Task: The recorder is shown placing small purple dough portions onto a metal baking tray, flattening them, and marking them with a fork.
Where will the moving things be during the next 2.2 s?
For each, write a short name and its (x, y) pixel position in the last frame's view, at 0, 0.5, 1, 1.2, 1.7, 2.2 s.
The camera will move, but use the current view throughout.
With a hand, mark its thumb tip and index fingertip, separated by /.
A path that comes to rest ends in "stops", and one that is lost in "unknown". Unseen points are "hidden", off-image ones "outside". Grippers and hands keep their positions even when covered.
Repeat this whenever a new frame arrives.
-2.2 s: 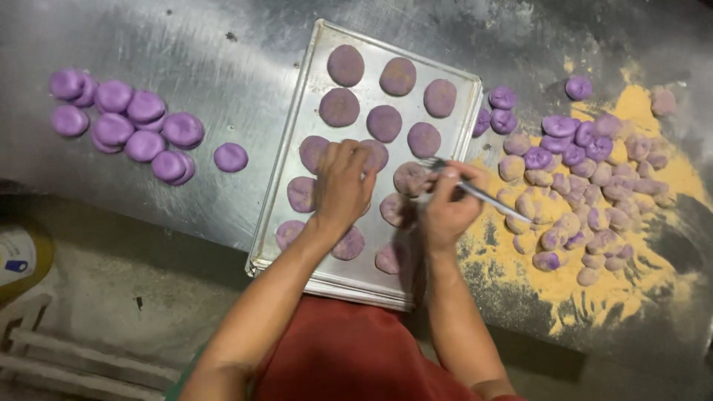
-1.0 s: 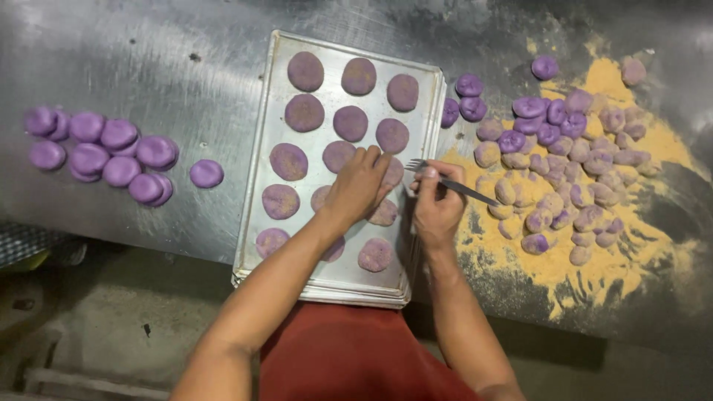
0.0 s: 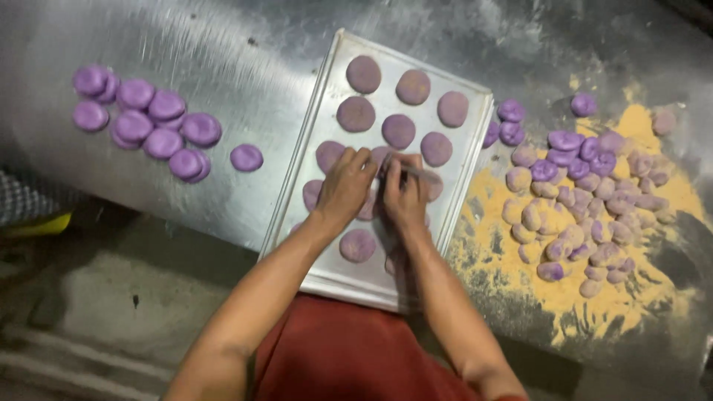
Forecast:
metal fork: (412, 170) (367, 152) (481, 120) (446, 125) (537, 165) (556, 115)
left hand: (369, 176)/(372, 173) (324, 154)/(326, 152) (358, 116)/(361, 115) (402, 126)/(402, 126) (445, 151)/(441, 150) (456, 111)/(457, 105)
right hand: (401, 163)/(399, 160) (343, 148)/(344, 144) (443, 104)/(439, 103) (425, 115)/(425, 117) (512, 140)/(506, 139) (532, 87)/(526, 88)

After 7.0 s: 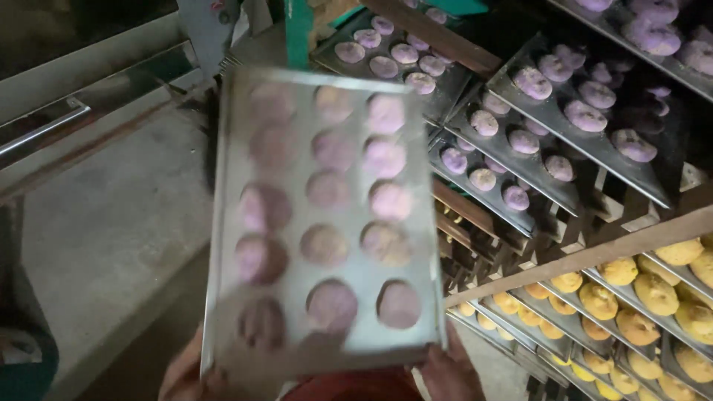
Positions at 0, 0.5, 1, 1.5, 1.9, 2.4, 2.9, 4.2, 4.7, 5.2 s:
metal baking tray: (325, 217) (374, 108) (438, 72) (409, 76) hidden hidden hidden hidden hidden hidden
right hand: (433, 343)/(427, 307) (438, 234)/(450, 202) (467, 139)/(478, 125) (438, 141)/(439, 142) (293, 294)/(294, 295) outside outside unknown

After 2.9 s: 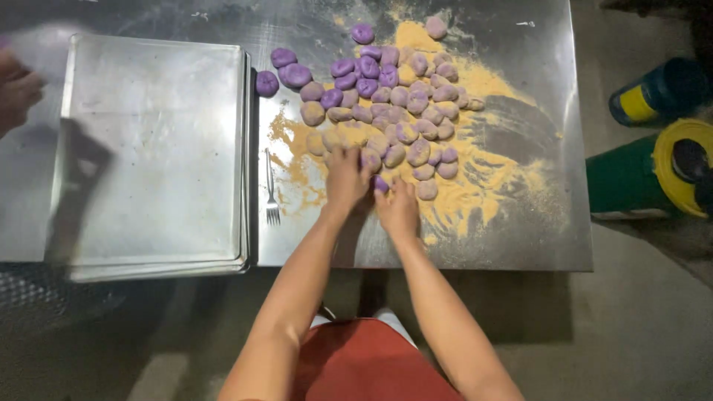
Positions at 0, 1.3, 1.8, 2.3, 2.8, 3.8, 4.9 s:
crumb-coated purple dough piece: hidden (315, 182) (111, 74) (92, 79) (76, 83) stops
crumb-coated purple dough piece: hidden (353, 183) (175, 89) (152, 82) (134, 82) stops
crumb-coated purple dough piece: hidden hidden hidden hidden hidden (353, 172) (192, 80)
crumb-coated purple dough piece: hidden hidden hidden hidden hidden (287, 176) (65, 115)
left hand: (365, 166)/(356, 149) (310, 181)/(306, 168) (100, 69)/(94, 61) (116, 111)/(85, 70) (284, 174)/(286, 161) (285, 177)/(286, 166) (52, 112)/(48, 101)
right hand: (382, 195)/(391, 182) (352, 184)/(356, 169) (166, 87)/(175, 76) (134, 105)/(131, 71) (354, 201)/(363, 202) (353, 176)/(362, 158) (185, 73)/(197, 69)

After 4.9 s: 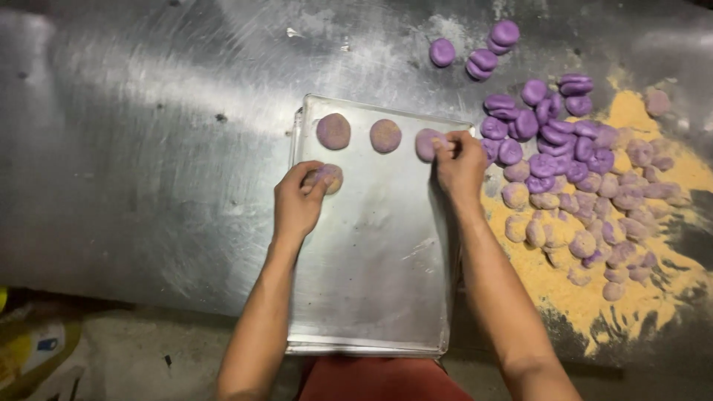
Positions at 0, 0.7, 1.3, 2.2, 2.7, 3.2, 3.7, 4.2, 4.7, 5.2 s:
crumb-coated purple dough piece: (430, 145) (445, 163) (426, 156) stops
crumb-coated purple dough piece: (328, 178) (346, 191) (324, 189) (324, 189) (324, 189) (324, 189) (325, 194) (325, 192) (328, 187) (323, 191)
crumb-coated purple dough piece: hidden hidden hidden (519, 248) (385, 195) (376, 189) stops
crumb-coated purple dough piece: hidden hidden (543, 263) (564, 260) (462, 222) (423, 196) stops
left hand: (326, 179)/(319, 165) (368, 227)/(347, 189) (498, 245)/(499, 225) (520, 260)/(521, 244) (386, 196)/(385, 182) (365, 211)/(363, 188) (316, 202)/(321, 200) (320, 212)/(325, 197) (348, 224)/(333, 184) (534, 235)/(535, 215)
right hand: (437, 143)/(447, 140) (460, 196)/(478, 163) (546, 265)/(553, 259) (561, 267)/(568, 259) (471, 232)/(475, 217) (416, 219)/(422, 189) (439, 228)/(432, 215) (444, 237)/(438, 227) (545, 272)/(545, 265) (540, 244)/(566, 236)

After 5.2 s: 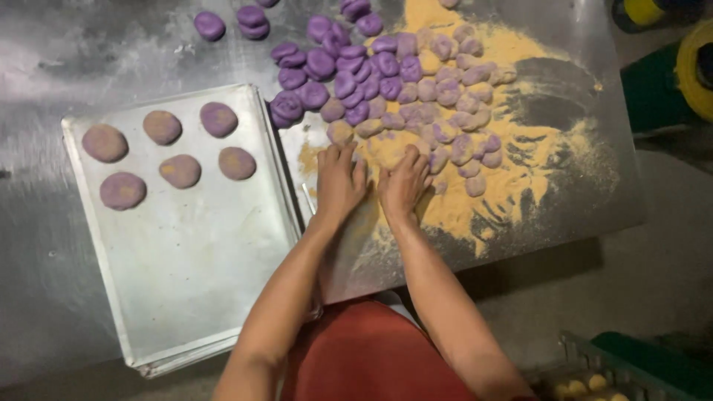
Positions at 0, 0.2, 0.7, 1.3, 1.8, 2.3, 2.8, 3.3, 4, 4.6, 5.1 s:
crumb-coated purple dough piece: hidden hidden hidden (345, 206) (332, 213) (157, 229) (125, 226) (133, 243) stops
crumb-coated purple dough piece: hidden hidden hidden (367, 192) (365, 193) (309, 190) (176, 208) (188, 222) stops
crumb-coated purple dough piece: hidden hidden hidden hidden hidden hidden (273, 229) (342, 209) (245, 214) (236, 201) (238, 213)
crumb-coated purple dough piece: hidden hidden hidden hidden hidden hidden hidden hidden hidden (413, 171) (447, 186)
left hand: (354, 162)/(347, 143) (339, 138)/(326, 132) (377, 168)/(359, 167) (349, 207)/(343, 197) (324, 210)/(320, 203) (148, 234)/(143, 221) (155, 259)/(115, 224) (148, 297)/(139, 275) (143, 323)/(136, 301) (269, 234)/(244, 194) (386, 157)/(371, 148)
right hand: (384, 169)/(401, 152) (399, 172)/(410, 160) (399, 178)/(405, 154) (375, 195)/(378, 180) (368, 188)/(372, 178) (300, 197)/(305, 180) (169, 237)/(154, 205) (350, 204)/(362, 195) (252, 204)/(259, 192) (392, 186)/(403, 175) (448, 192)/(463, 178)

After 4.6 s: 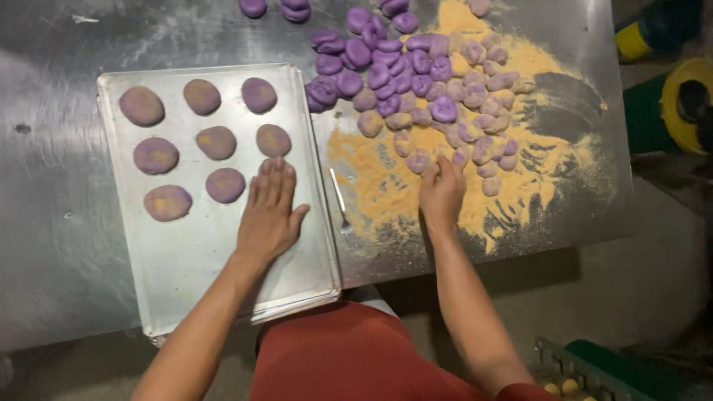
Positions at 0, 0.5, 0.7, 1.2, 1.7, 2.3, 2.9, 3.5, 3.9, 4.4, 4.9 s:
crumb-coated purple dough piece: (276, 172) (274, 187) stops
crumb-coated purple dough piece: hidden (396, 137) (384, 137) (385, 169) (254, 206) (204, 234) (178, 258) stops
crumb-coated purple dough piece: (442, 156) (471, 173) (510, 168) (475, 181) (342, 202) (239, 222) (233, 239) stops
crumb-coated purple dough piece: hidden hidden hidden hidden hidden hidden hidden hidden (429, 195) (316, 247) (170, 314)
crumb-coated purple dough piece: hidden hidden hidden hidden hidden hidden hidden (483, 189) (466, 199) (438, 192) (252, 240)
left hand: (308, 206)/(287, 165) (417, 140)/(403, 130) (415, 158)/(417, 148) (406, 171)/(395, 162) (259, 212)/(251, 200) (174, 257)/(150, 235) (195, 300)/(183, 277) (443, 180)/(426, 170) (431, 196)/(421, 184) (392, 197)/(383, 170) (164, 309)/(161, 297)
right hand: (425, 168)/(435, 158) (475, 178)/(491, 165) (509, 178)/(526, 165) (488, 183)/(494, 173) (348, 207)/(348, 192) (229, 251)/(216, 230) (366, 215)/(366, 193) (487, 188)/(484, 176) (470, 203)/(472, 192) (419, 196)/(418, 182) (264, 256)/(248, 234)

